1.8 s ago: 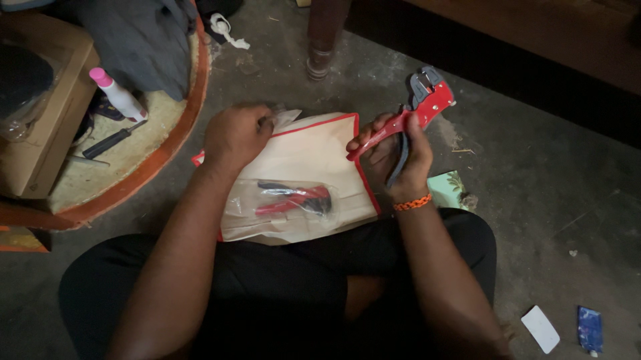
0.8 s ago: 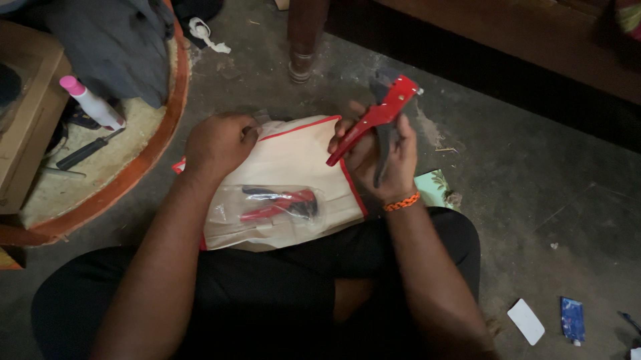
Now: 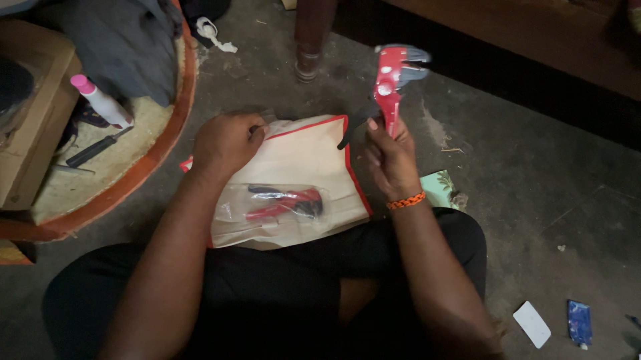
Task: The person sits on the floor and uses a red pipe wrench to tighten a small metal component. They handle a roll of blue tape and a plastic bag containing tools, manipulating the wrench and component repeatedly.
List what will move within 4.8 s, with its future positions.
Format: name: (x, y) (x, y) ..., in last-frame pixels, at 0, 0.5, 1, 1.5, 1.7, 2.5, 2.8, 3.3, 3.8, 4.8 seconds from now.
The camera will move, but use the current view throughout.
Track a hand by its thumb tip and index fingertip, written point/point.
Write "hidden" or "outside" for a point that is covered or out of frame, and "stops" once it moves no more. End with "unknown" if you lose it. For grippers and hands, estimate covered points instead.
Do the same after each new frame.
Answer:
red and black wire stripper tool: (388, 95) (398, 99) (343, 126) (332, 132) (331, 131) (319, 168) (315, 171) (317, 158) (318, 152) (335, 131)
clear plastic sleeve: (274, 123) (275, 124) (270, 121) (267, 119) (267, 120) (249, 112) (246, 102) (245, 108) (254, 102) (321, 58)
left hand: (264, 130)/(262, 126) (263, 133)/(262, 129) (262, 132)/(263, 129) (265, 137)/(265, 131) (266, 139)/(265, 134) (276, 155)/(277, 150) (280, 156)/(279, 154) (283, 149)/(282, 147) (293, 152)/(295, 148) (314, 139)/(281, 100)
right hand: (371, 121)/(374, 119) (386, 115)/(373, 97) (334, 143)/(339, 134) (320, 148)/(326, 140) (318, 147)/(327, 134) (337, 184)/(334, 168) (333, 189)/(330, 173) (331, 177)/(332, 161) (315, 176)/(335, 158) (313, 152)/(350, 122)

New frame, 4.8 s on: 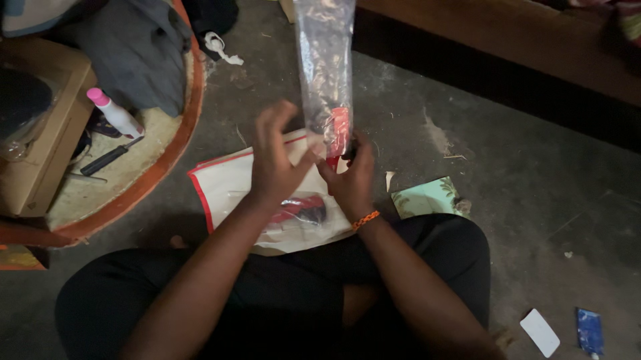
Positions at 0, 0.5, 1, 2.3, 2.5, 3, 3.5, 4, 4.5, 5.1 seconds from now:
red and black wire stripper tool: (339, 140) (312, 145) (288, 135) (292, 132) (291, 143) (290, 145) (289, 143) (289, 140) (291, 130) (316, 91)
clear plastic sleeve: (325, 70) (263, 85) (242, 72) (285, 120) (282, 132) (281, 137) (284, 140) (284, 142) (289, 133) (311, 78)
left hand: (318, 148)/(287, 110) (306, 138)/(303, 128) (281, 119)/(279, 109) (296, 140)/(305, 141) (292, 143)/(305, 146) (295, 147)/(305, 154) (295, 148)/(304, 155) (294, 147)/(303, 156) (300, 146)/(312, 156) (313, 149)/(307, 121)
right hand: (317, 160)/(353, 131) (302, 176)/(336, 134) (330, 166)/(323, 175) (322, 151)/(317, 129) (327, 147)/(314, 143) (331, 141)/(311, 145) (333, 140)/(314, 148) (330, 144)/(314, 148) (329, 154)/(325, 148) (335, 141)/(326, 134)

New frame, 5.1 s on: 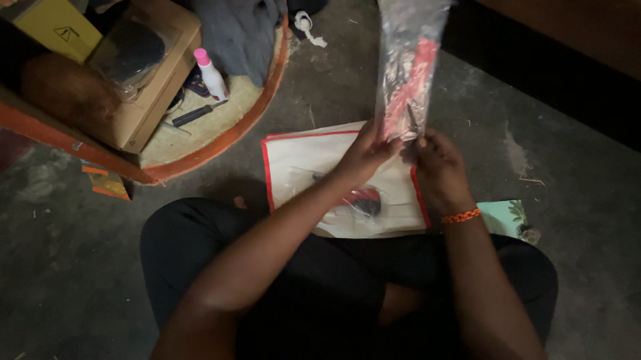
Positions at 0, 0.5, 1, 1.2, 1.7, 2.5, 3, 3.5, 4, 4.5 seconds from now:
red and black wire stripper tool: (414, 85) (377, 97) (377, 142) (367, 131) (414, 156) (410, 173) (385, 179) (378, 183) stops
clear plastic sleeve: (411, 70) (369, 89) (369, 86) (346, 81) (377, 84) (341, 120) (351, 126) stops
left hand: (395, 143)/(394, 114) (366, 110)/(371, 109) (366, 114)/(370, 111) (350, 99)/(351, 94) (372, 102)/(376, 95) (337, 124)/(326, 115) (231, 100)/(219, 96) (203, 106)/(185, 104) (186, 108)/(180, 109) (194, 113)/(180, 108)
right hand: (421, 140)/(412, 131) (398, 146)/(390, 139) (390, 150)/(386, 137) (382, 161)/(374, 160) (377, 184)/(371, 170) (402, 186)/(402, 196) (369, 198)/(394, 175) (369, 201)/(385, 185) (374, 201)/(386, 185) (374, 200)/(384, 178)

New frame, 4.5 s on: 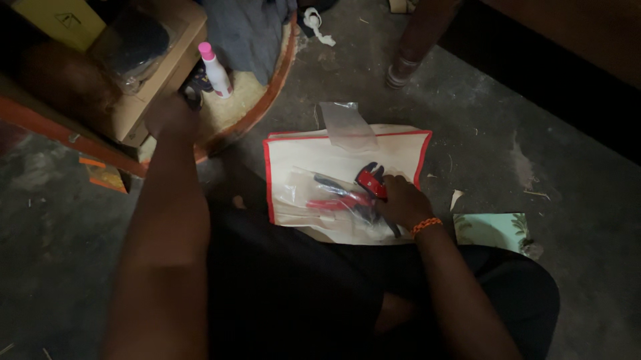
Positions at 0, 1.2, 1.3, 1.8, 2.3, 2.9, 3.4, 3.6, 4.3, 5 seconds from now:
red and black wire stripper tool: (375, 187) (380, 191) (381, 191) (426, 206) stops
round disc with blue tape and wires: hidden hidden (211, 95) (327, 98) (342, 104) (343, 90) (370, 159) (383, 184) (376, 195) (370, 202)
left hand: (195, 110)/(182, 104) (232, 117)/(218, 109) (216, 105)/(206, 101) (308, 91)/(310, 82) (320, 97)/(324, 89) (325, 92)/(324, 82) (369, 157)/(369, 138) (376, 179)/(382, 161) (384, 181)/(384, 181) (385, 191)/(383, 188)
right hand: (374, 203)/(385, 181) (375, 210)/(390, 188) (377, 211)/(389, 187) (379, 162)/(366, 158) (390, 169)/(381, 177) (414, 153)/(407, 146) (432, 157)/(417, 164) (410, 177)/(402, 179) (407, 169)/(400, 175) (401, 191)/(409, 191)

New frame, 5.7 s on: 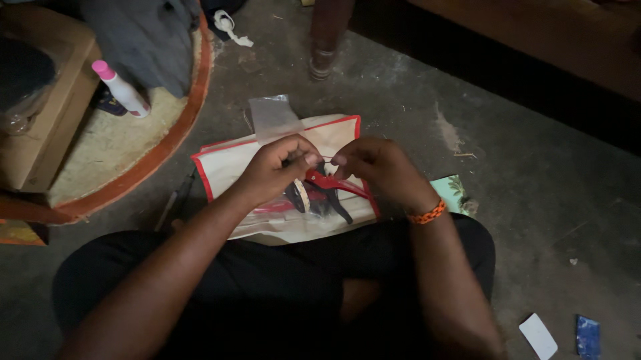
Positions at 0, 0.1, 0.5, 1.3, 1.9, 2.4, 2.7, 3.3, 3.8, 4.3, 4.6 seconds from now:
red and black wire stripper tool: (329, 183) (329, 183) (329, 183) (325, 183) (338, 172) (350, 122) (320, 143) (314, 149) stops
round disc with blue tape and wires: (299, 194) (300, 192) (306, 193) (265, 175) (253, 154) (252, 152) (254, 162) stops
left hand: (312, 159)/(316, 161) (311, 156)/(315, 158) (314, 155)/(318, 157) (266, 111)/(275, 107) (255, 111)/(262, 99) (262, 115)/(263, 97) (267, 122)/(259, 97) (269, 126)/(256, 98) (271, 129)/(260, 102) (271, 128)/(262, 105) (271, 128)/(264, 107)
right hand: (339, 160)/(337, 164) (339, 161)/(336, 161) (339, 153)/(337, 148) (328, 209)/(336, 190) (355, 184)/(358, 188) (371, 139)/(337, 132) (329, 156)/(310, 156) (324, 156)/(304, 161) (324, 154)/(307, 162) (322, 154)/(305, 168) (320, 154)/(307, 172)

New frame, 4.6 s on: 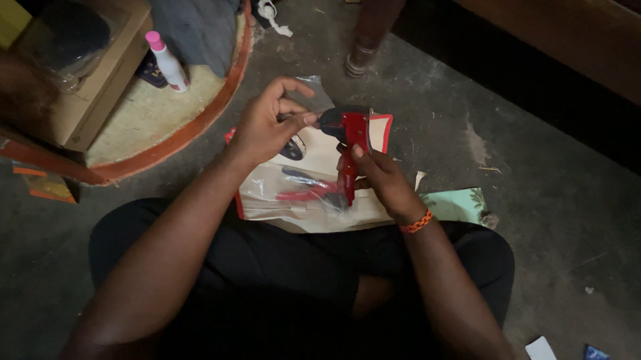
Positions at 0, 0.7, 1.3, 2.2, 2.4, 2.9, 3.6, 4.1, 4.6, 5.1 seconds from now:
red and black wire stripper tool: (354, 142) (353, 144) (355, 142) (376, 134) (373, 136) (364, 143) (357, 144) (358, 145) (364, 141) (358, 142)
left hand: (313, 115)/(308, 93) (312, 116)/(307, 93) (312, 116)/(309, 93) (315, 110)/(309, 84) (315, 109)/(309, 84) (315, 112)/(314, 85) (319, 119)/(319, 92) stops
right hand: (358, 146)/(340, 163) (335, 167)/(337, 169) (338, 163)/(338, 165) (357, 152)/(345, 147) (354, 155)/(342, 148) (348, 164)/(337, 155) (341, 167)/(335, 167) (340, 168)/(333, 168) (346, 164)/(340, 168) (339, 176)/(329, 160)

